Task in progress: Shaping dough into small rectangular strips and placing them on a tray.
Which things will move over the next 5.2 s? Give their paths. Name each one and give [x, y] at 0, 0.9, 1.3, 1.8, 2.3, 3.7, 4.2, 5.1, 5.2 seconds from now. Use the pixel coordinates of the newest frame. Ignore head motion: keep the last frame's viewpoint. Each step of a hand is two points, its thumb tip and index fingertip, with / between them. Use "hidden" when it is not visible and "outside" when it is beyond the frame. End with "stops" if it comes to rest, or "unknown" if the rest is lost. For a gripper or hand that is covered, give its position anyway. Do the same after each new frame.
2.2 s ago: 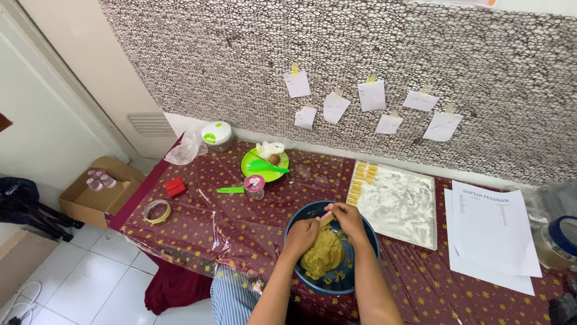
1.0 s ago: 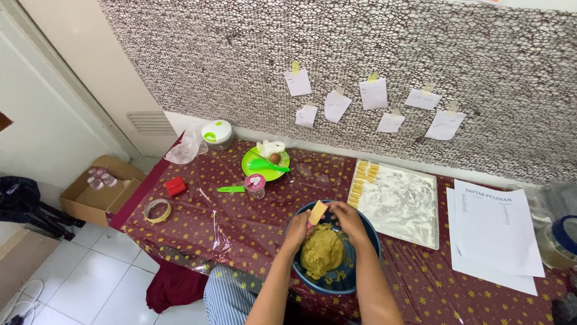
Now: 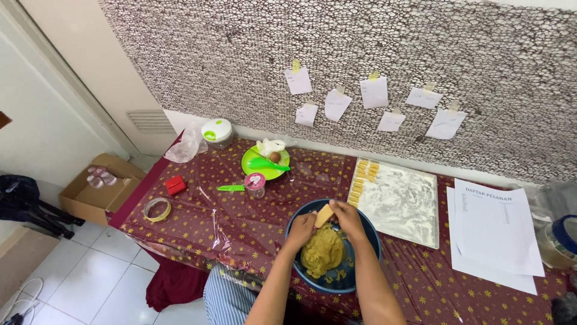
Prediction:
pink plastic dough mold: [318, 223] [316, 222] [310, 219] [307, 219] [307, 220] [308, 220] stops
small yellow dough strip: [324, 215] [321, 213] [315, 208] [312, 207] [312, 208] [314, 209] stops
left hand: [317, 212]/[317, 229] [313, 210]/[314, 225] [308, 207]/[312, 220] [298, 203]/[315, 210] [290, 202]/[313, 209] [290, 204]/[316, 216] stops
right hand: [331, 200]/[327, 205] [334, 202]/[329, 206] [331, 209]/[329, 205] [328, 225]/[320, 213] [303, 217]/[325, 184] [306, 214]/[328, 184] [314, 208]/[332, 184] stops

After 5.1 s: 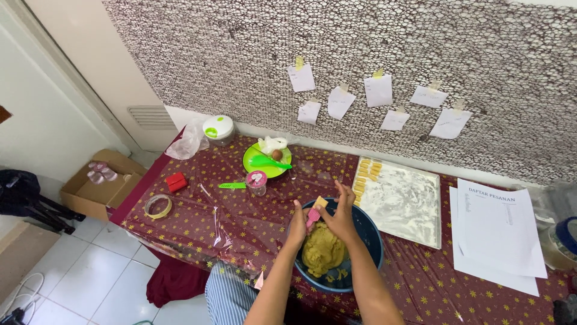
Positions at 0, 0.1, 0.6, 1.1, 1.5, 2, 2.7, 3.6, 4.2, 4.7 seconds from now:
small yellow dough strip: [320, 204] [320, 204] [322, 205] [322, 205] [323, 203] [322, 202] [320, 200] [328, 199] [327, 199] [340, 195]
right hand: [317, 203]/[336, 180] [317, 204]/[336, 180] [325, 197]/[340, 179] [316, 205]/[336, 179] [321, 199]/[341, 178] [327, 198]/[336, 184] [321, 202]/[325, 200] [334, 196]/[330, 200] [331, 197]/[330, 199] [345, 191]/[342, 195]

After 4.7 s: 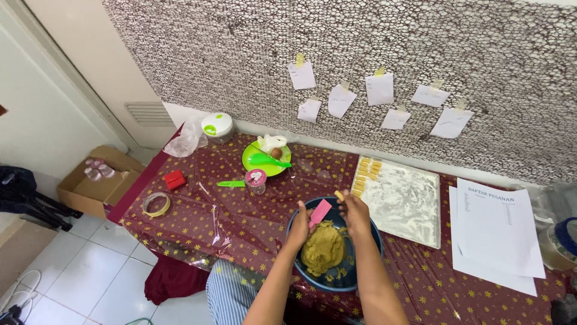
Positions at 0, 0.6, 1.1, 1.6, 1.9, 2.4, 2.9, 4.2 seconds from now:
small yellow dough strip: [340, 195] [388, 176] [371, 162] [370, 158] [369, 158] [368, 162] stops
left hand: [301, 202]/[320, 222] [291, 199]/[304, 224] [299, 194]/[309, 220] stops
right hand: [345, 191]/[341, 195] [394, 179]/[390, 183] [377, 176]/[375, 174] [374, 172]/[373, 172] [374, 172]/[373, 172] [373, 174]/[369, 175] stops

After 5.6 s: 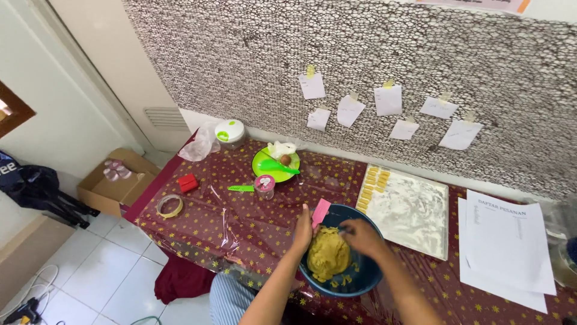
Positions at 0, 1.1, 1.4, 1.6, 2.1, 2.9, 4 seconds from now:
right hand: [341, 234]/[339, 226] [324, 236]/[321, 225] [324, 236]/[320, 227] [328, 231]/[325, 227] [333, 222]/[331, 220] [332, 231]/[327, 225] [340, 219]/[338, 213]

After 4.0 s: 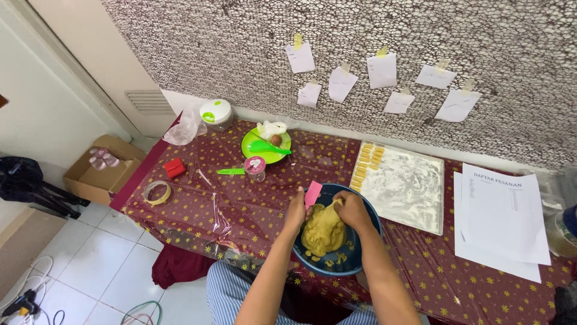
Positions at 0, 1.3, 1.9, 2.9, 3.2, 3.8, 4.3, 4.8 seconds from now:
small yellow dough lump: hidden hidden hidden [339, 217] [341, 214] [341, 193] [342, 192] [359, 195]
right hand: [335, 204]/[333, 199] [335, 205]/[332, 204] [336, 214]/[327, 207] [339, 208]/[335, 212] [339, 208]/[336, 209] [350, 196]/[339, 184] [348, 196]/[344, 187] [361, 192]/[358, 186]

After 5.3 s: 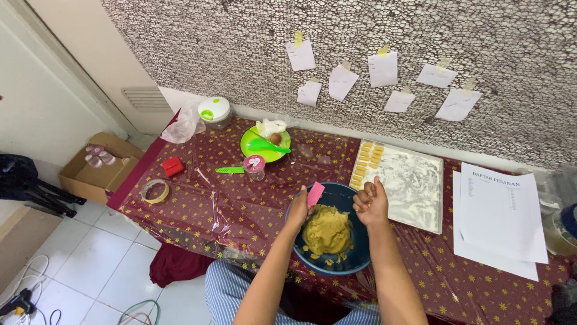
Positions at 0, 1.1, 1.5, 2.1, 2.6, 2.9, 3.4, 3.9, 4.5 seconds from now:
small yellow dough lump: hidden [348, 186] [356, 188] [358, 189] [373, 193] [380, 191] [361, 194] hidden hidden
right hand: [377, 177]/[371, 196] [347, 189]/[347, 176] [363, 181]/[349, 182] [367, 178]/[356, 191] [385, 180]/[371, 199] [398, 181]/[376, 195] [371, 178]/[357, 196] [356, 187]/[351, 182] [387, 179]/[371, 195]

